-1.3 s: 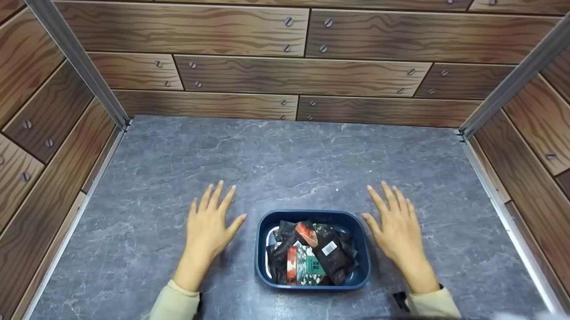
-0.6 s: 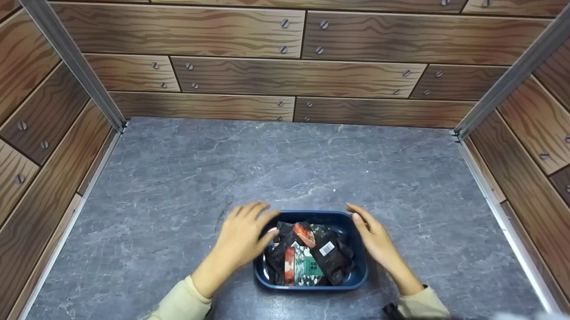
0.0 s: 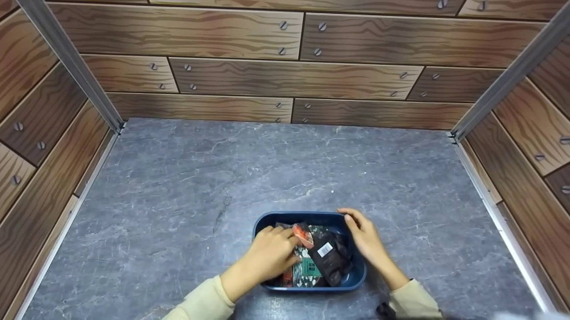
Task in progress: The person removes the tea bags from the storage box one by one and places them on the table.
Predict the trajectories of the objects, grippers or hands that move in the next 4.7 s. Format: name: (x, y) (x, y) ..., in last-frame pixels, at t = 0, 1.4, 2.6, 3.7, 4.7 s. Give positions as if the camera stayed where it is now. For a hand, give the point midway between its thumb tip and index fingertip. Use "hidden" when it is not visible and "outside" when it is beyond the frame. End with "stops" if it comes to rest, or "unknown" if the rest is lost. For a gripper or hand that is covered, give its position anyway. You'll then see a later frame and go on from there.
green and black tea bag: (309, 269) (305, 266) (284, 210) (279, 158) (281, 168)
left hand: (308, 251) (314, 253) (278, 210) (276, 163) (282, 165)

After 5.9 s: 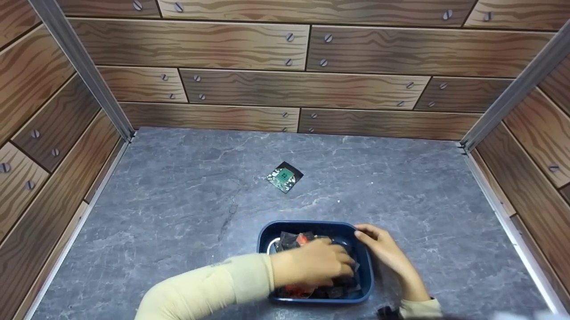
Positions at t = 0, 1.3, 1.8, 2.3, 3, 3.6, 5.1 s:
green and black tea bag: hidden (346, 275) (353, 216) (307, 175) (256, 166) (253, 170) (251, 170)
left hand: (350, 279) (361, 256) (351, 214) (307, 180) (257, 170) (254, 173) (325, 215)

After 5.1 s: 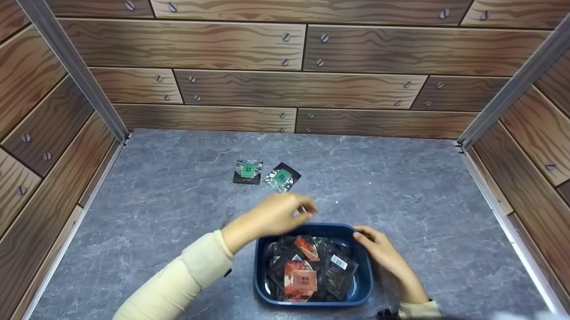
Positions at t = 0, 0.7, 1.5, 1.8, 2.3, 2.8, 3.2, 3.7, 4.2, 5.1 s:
red and black tea bag: (303, 281) (303, 281) hidden hidden (305, 276) (296, 223) (262, 181) (232, 168) (222, 170) (223, 171)
left hand: (323, 217) (329, 283) (321, 284) (316, 284) (322, 269) (307, 216) (271, 176) (233, 170) (221, 172) (233, 167)

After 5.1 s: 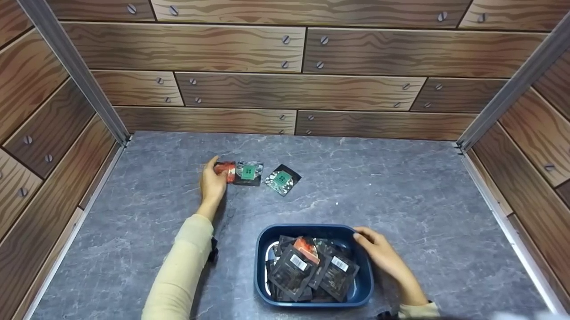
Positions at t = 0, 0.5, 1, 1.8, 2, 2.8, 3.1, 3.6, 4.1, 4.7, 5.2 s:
orange and black tea bag: (292, 270) (292, 270) (292, 270) (292, 270) (292, 270) (297, 276) (298, 277) (304, 270) (302, 237) (270, 190) (226, 178)
left hand: (233, 169) (254, 167) (284, 184) (317, 252) (312, 262) (309, 264) (310, 264) (317, 260) (310, 231) (274, 195) (235, 183)

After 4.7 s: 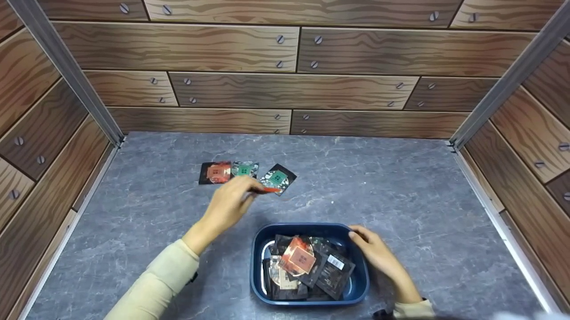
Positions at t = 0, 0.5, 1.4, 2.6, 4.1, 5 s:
orange and black tea bag: (265, 189) (221, 178) (194, 175) (187, 172) stops
red and black tea bag: (301, 259) (301, 259) (301, 259) (301, 259) (301, 259) (308, 269)
left hand: (269, 194) (230, 183) (204, 185) (222, 184) (320, 232) (315, 267)

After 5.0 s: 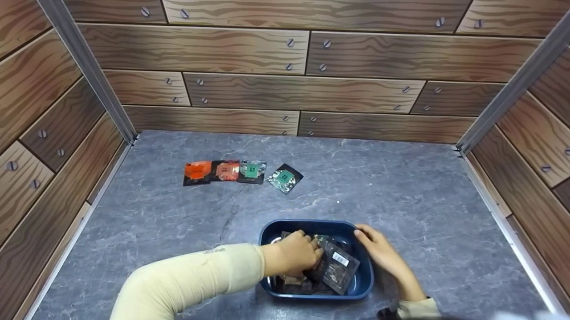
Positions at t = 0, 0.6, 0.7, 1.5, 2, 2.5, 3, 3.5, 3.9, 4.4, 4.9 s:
red and black tea bag: (313, 265) (312, 262) (310, 261) (272, 203) (224, 179) (188, 175) (169, 181) (164, 180) (166, 178) (162, 181) (162, 181)
left hand: (320, 264) (324, 254) (325, 250) (277, 205) (231, 182) (195, 179) (181, 188) (186, 188) (188, 185) (215, 180) (250, 190)

